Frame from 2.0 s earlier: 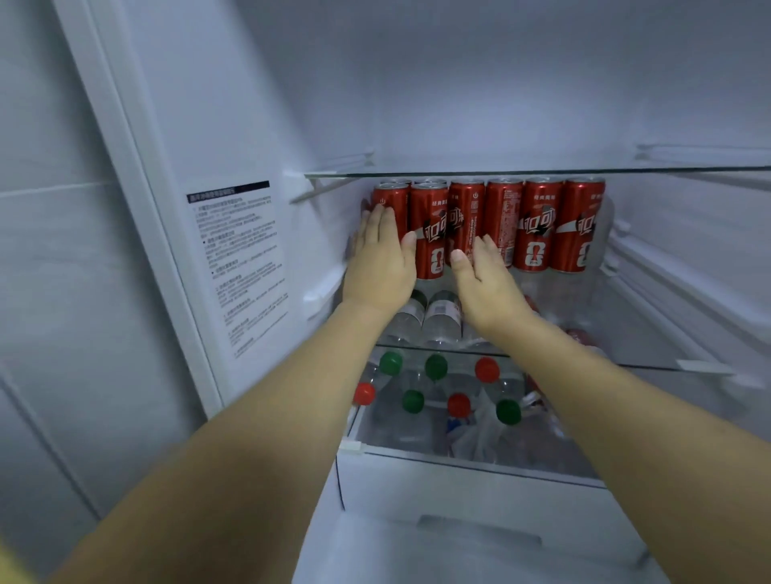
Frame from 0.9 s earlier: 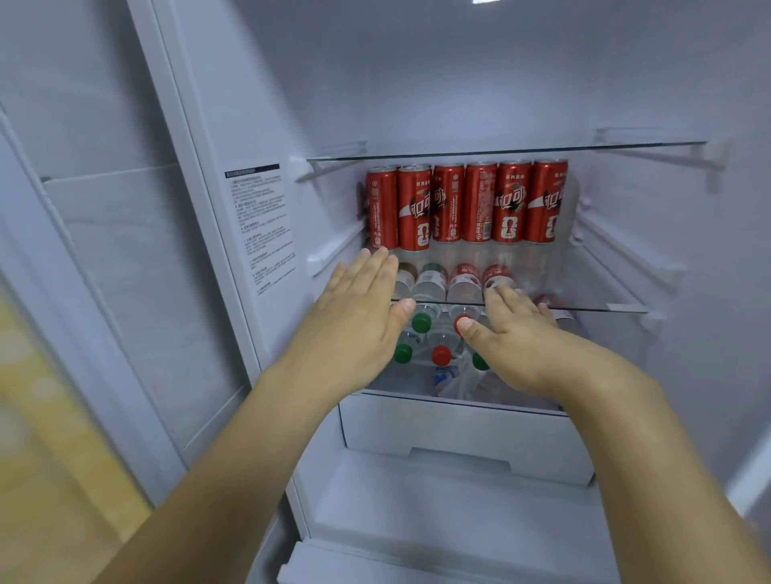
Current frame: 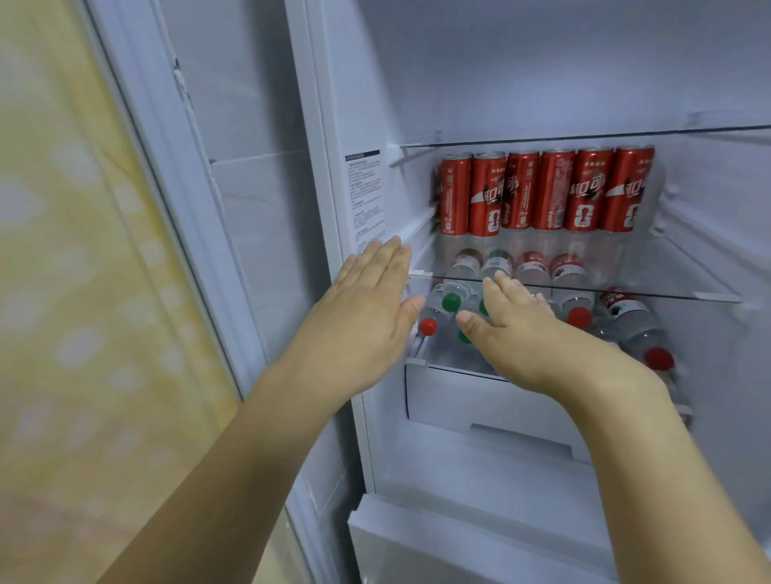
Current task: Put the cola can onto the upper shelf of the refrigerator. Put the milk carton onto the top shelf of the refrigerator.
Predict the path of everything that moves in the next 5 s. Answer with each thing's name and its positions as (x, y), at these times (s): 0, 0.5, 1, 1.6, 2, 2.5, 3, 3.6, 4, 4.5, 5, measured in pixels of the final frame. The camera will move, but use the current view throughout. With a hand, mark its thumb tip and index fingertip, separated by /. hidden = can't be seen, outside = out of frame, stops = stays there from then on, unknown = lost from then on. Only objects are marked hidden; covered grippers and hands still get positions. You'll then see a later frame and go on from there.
left hand: (415, 292)/(403, 236) (327, 329)/(303, 270) (126, 446)/(89, 360) outside unknown
right hand: (461, 306)/(483, 272) (382, 333)/(398, 287) (205, 434)/(234, 354) outside unknown

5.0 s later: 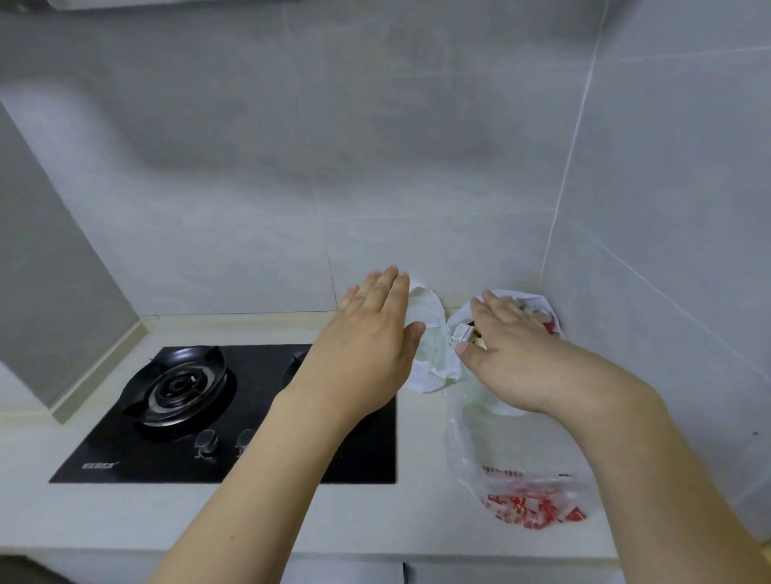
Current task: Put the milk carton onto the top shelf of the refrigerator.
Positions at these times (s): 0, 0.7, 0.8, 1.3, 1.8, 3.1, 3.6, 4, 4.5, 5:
red cola can: (508, 316) (508, 316) (508, 316) (508, 316) (509, 312) (503, 294) (420, 253) (332, 274) (279, 299) (223, 326)
red cola can: (546, 323) (546, 323) (546, 323) (546, 323) (539, 326) (541, 300) (495, 268) (414, 278) (359, 285) (311, 300)
left hand: (417, 318)/(400, 265) (422, 262)/(417, 229) (435, 261)/(429, 229) (491, 270)/(483, 255) (511, 302)/(513, 295) (515, 283)/(502, 272) (443, 228)/(423, 216) (347, 235)/(324, 229) (292, 257)/(266, 251) (240, 277)/(209, 275)
right hand: (457, 334)/(471, 291) (460, 278)/(475, 256) (475, 276)/(489, 255) (516, 296)/(524, 305) (524, 323)/(527, 326) (528, 285)/(543, 281) (480, 245)/(495, 231) (393, 246)/(407, 235) (333, 255)/(346, 245) (285, 278)/(292, 265)

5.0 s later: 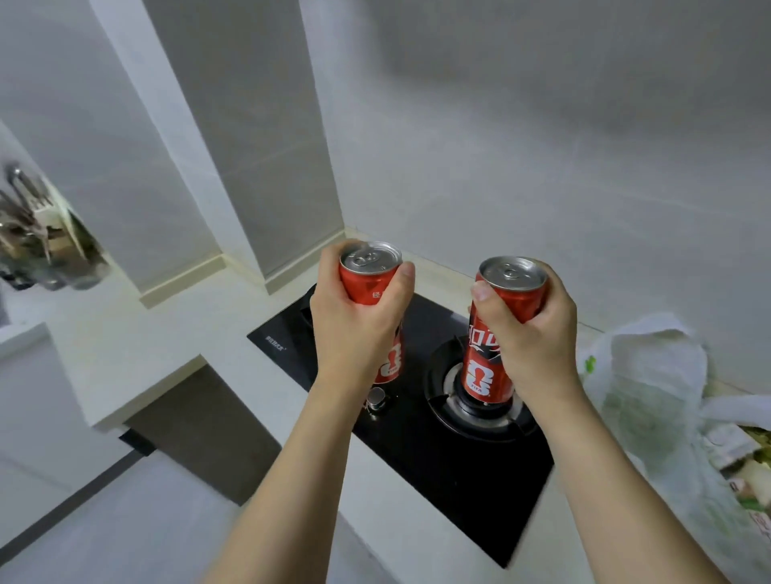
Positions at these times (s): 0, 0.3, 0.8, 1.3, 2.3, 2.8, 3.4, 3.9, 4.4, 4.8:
red cola can: (375, 309) (286, 340) outside outside hidden hidden hidden hidden hidden hidden
red cola can: (499, 330) (408, 335) (136, 403) outside hidden hidden hidden hidden hidden hidden
left hand: (412, 263)/(375, 246) (322, 287)/(281, 270) outside outside unknown
right hand: (474, 287)/(494, 267) (377, 289)/(397, 271) (78, 366)/(132, 326) outside unknown

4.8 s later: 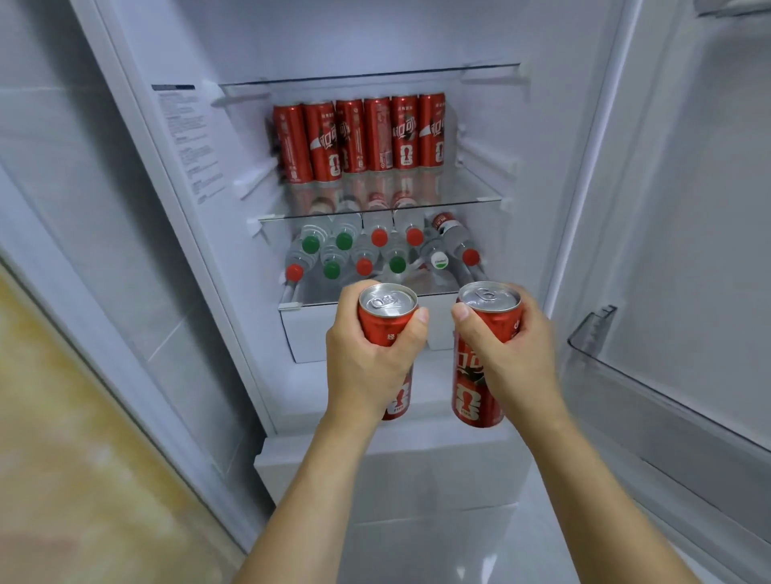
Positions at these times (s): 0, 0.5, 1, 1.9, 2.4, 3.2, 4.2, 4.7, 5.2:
red cola can: (388, 348) (391, 288) (319, 211) (327, 156) (341, 146) (352, 139) stops
red cola can: (483, 353) (461, 285) (399, 213) (387, 147) (386, 141) (382, 137) stops
left hand: (424, 309)/(391, 289) (419, 253)/(390, 239) (340, 176)/(319, 167) (346, 111)/(319, 106) (357, 107)/(324, 96) (361, 127)/(335, 102) (348, 136)/(324, 102) (321, 198)/(300, 160) (273, 243)/(246, 205)
right hand: (460, 308)/(477, 287) (440, 252)/(452, 238) (389, 181)/(406, 172) (370, 103)/(388, 102) (370, 99)/(383, 107) (378, 114)/(395, 110) (389, 129)/(411, 121) (354, 215)/(364, 176) (307, 263)/(301, 222)

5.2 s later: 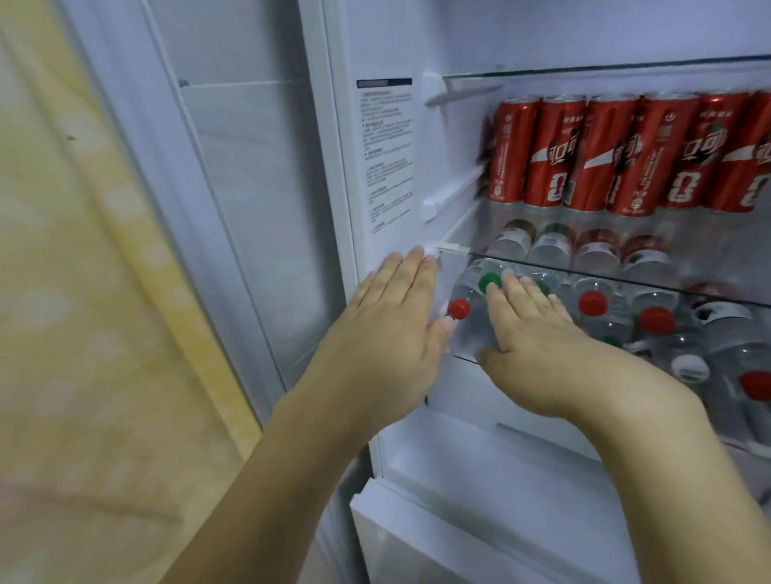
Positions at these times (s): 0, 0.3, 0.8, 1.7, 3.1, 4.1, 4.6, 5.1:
left hand: (444, 308)/(426, 244) (316, 339)/(289, 263) outside unknown
right hand: (480, 335)/(489, 272) (391, 366)/(396, 291) (105, 504)/(121, 381) unknown

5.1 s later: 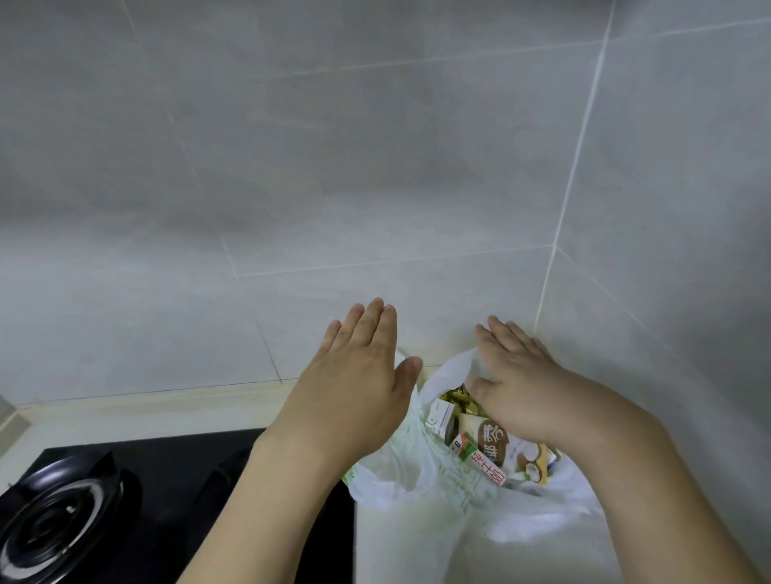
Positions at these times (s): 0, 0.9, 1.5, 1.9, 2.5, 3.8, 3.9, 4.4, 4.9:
small white milk carton: (441, 419) (450, 409) (447, 428) (444, 427) (433, 396) (233, 552) outside hidden hidden
small white milk carton: (477, 464) (463, 441) (461, 458) (464, 455) (482, 413) (287, 505) (232, 554) hidden hidden
left hand: (414, 347)/(390, 291) (451, 411)/(457, 386) (446, 437)/(454, 401) (446, 437)/(451, 405) (436, 409)/(432, 380) (241, 568)/(206, 528) outside unknown
right hand: (467, 366)/(476, 315) (475, 438)/(477, 433) (467, 478)/(482, 452) (467, 481)/(485, 449) (481, 427)/(493, 399) (302, 482)/(331, 478) (249, 529)/(278, 509) unknown

